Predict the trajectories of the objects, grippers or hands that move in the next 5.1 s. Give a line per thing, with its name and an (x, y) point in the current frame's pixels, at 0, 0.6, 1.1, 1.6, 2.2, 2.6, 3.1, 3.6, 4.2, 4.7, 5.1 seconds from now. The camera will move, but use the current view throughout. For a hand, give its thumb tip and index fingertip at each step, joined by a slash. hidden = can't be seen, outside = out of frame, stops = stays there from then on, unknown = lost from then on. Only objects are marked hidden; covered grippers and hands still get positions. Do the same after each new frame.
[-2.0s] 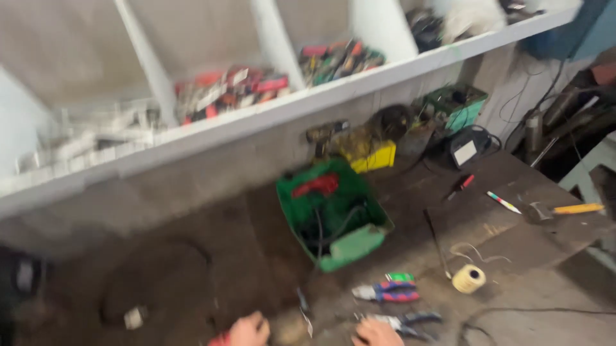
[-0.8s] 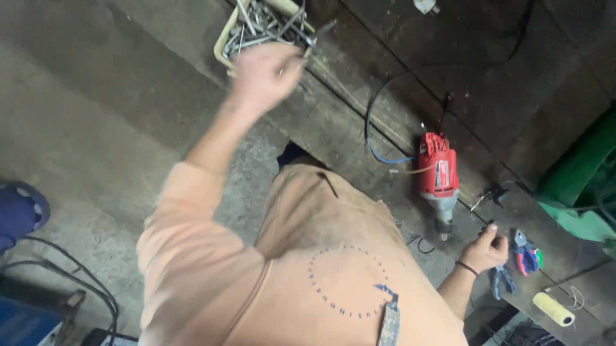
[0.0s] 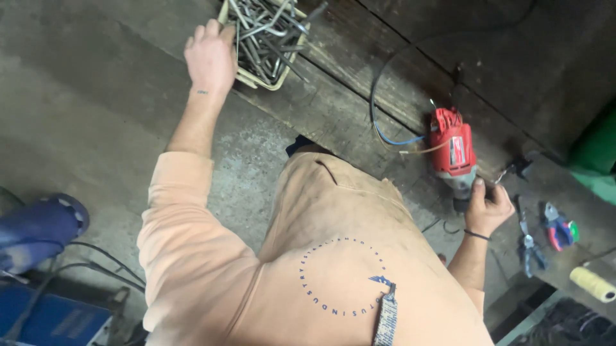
red and grey electric drill: (454, 157) (450, 152) (447, 151) (442, 154) (446, 153) (440, 145) (445, 135) (435, 150) (439, 156) (446, 161) (444, 149)
black power cord with white plug: (472, 32) (472, 32) (472, 32) (472, 32) (472, 32) (511, 14) outside outside outside outside outside
left hand: (230, 45)/(232, 33) (192, 31)/(194, 15) (198, 19)/(187, 2) (419, 153)/(413, 149) (450, 151)/(448, 144) (404, 137)/(393, 110) (413, 76)/(393, 74) (405, 11)/outside outside (465, 187)/(471, 176) (461, 184)/(486, 159)
right hand: (480, 181)/(483, 187) (466, 195)/(471, 199) (474, 207)/(475, 211) (493, 204)/(494, 207) (481, 207)/(485, 194) (458, 192)/(478, 173) (458, 183)/(476, 174) (449, 193)/(476, 178) (469, 195)/(494, 181) (462, 205)/(483, 198) (442, 209)/(436, 196)

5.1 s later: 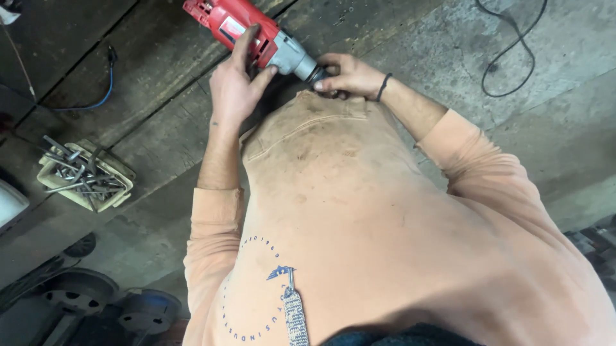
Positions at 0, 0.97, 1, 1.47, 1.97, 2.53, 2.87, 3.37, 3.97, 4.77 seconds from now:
red and grey electric drill: (258, 37) (270, 63) (272, 64) (275, 59) (274, 55) (277, 56) (260, 50) stops
right hand: (318, 88)/(315, 69) (290, 117)/(296, 100) (291, 116)/(299, 96) (304, 109)/(318, 81) (301, 118)/(302, 102) (315, 107)/(325, 81) (330, 121)/(352, 97) (285, 126)/(289, 119) (289, 130)/(295, 119) (283, 129)/(290, 116)

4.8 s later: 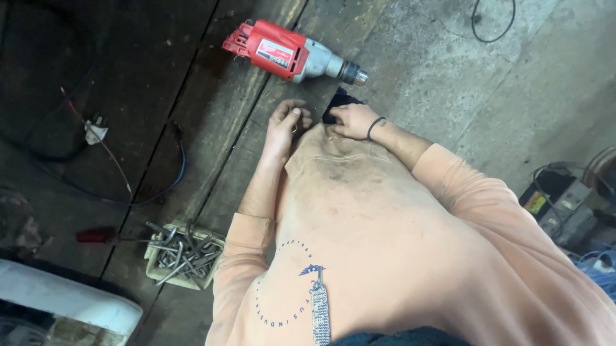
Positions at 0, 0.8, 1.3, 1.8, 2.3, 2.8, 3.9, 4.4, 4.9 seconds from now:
small thin metal key: (295, 126) (314, 110) (295, 109) (269, 107) (267, 84) (265, 61) (233, 125) (258, 158) (288, 138)
left hand: (296, 107)/(302, 105) (305, 105)/(309, 100) (292, 104)/(293, 99) (257, 102)/(261, 101) (251, 79)/(259, 91) (270, 67)/(271, 60) (235, 129)/(244, 126) (265, 155)/(269, 150) (227, 145)/(233, 138)
right hand: (334, 128)/(333, 117) (320, 112)/(321, 112) (301, 115)/(299, 110) (285, 115)/(282, 104) (291, 104)/(292, 96) (304, 94)/(298, 89) unknown

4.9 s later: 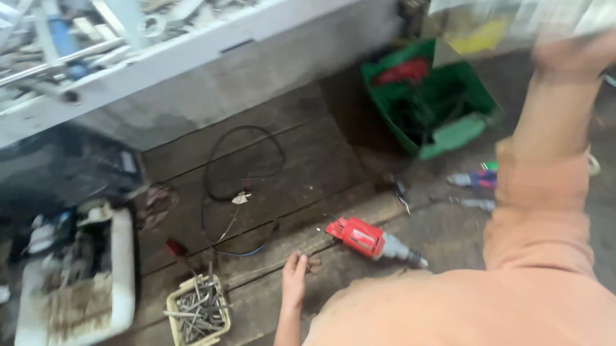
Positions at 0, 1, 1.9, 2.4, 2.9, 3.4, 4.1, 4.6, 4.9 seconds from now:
rusty locking pliers: hidden (445, 327) (417, 310) (412, 310) (418, 314) (421, 316) (421, 315) (426, 320) (433, 322)
small thin metal key: (344, 286) (433, 285) hidden hidden hidden hidden hidden hidden (422, 261)
left hand: (304, 258)/(310, 258) (431, 289)/(434, 299) (397, 270)/(404, 274) (397, 268)/(404, 272) (404, 272)/(412, 276) (408, 274)/(415, 279) (409, 276)/(417, 281) (411, 272)/(420, 276) (420, 267)/(429, 270)

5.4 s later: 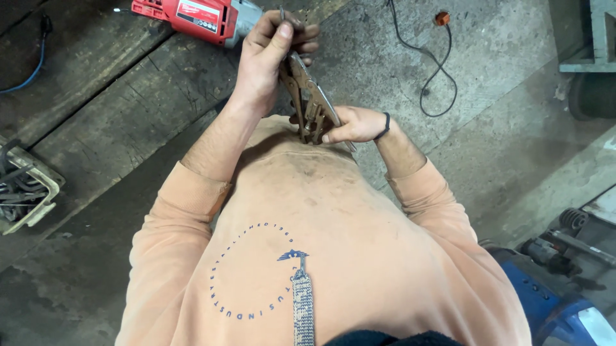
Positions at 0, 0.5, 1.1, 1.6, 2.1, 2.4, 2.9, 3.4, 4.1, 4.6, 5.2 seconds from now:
rusty locking pliers: (308, 96) (308, 96) (312, 90) (319, 89) (317, 89) (317, 90) (318, 91) (311, 93) (306, 84) (303, 104) (302, 84)
small thin metal key: (282, 16) (282, 18) hidden hidden hidden hidden hidden hidden hidden (255, 76) (254, 59)
left hand: (286, 25)/(294, 26) (284, 28)/(294, 32) (291, 22)/(303, 26) (301, 20)/(313, 24) (299, 20)/(311, 25) (299, 21)/(310, 26) (303, 21)/(314, 25) (301, 23)/(312, 28) (285, 20)/(300, 24) (275, 78)/(281, 73) (260, 70)/(265, 64)
right hand: (324, 143)/(301, 124) (317, 137)/(299, 120) (318, 126)/(309, 116) (318, 115)/(323, 105) (319, 116)/(322, 108) (317, 119)/(320, 106) (318, 117)/(318, 107) (324, 112)/(296, 118) (306, 106)/(300, 114) (320, 122)/(323, 98) (319, 105)/(319, 104)

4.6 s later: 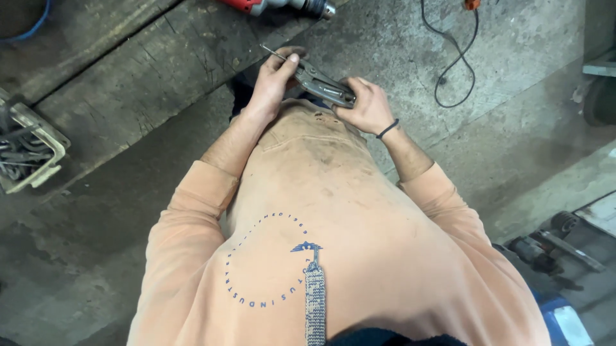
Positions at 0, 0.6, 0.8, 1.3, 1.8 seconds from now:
rusty locking pliers: (322, 87) (323, 66) (324, 57) (317, 49) (313, 51)
small thin metal key: (274, 53) (275, 33) (273, 29) hidden hidden
left hand: (296, 57)/(302, 51) (280, 46)/(285, 40) (271, 36)/(279, 35) (265, 34)/(264, 35) (265, 30)/(268, 34)
right hand: (338, 109)/(343, 84) (339, 90)/(338, 89) (340, 79)/(339, 84) (345, 65)/(342, 72) (339, 72)/(326, 72)

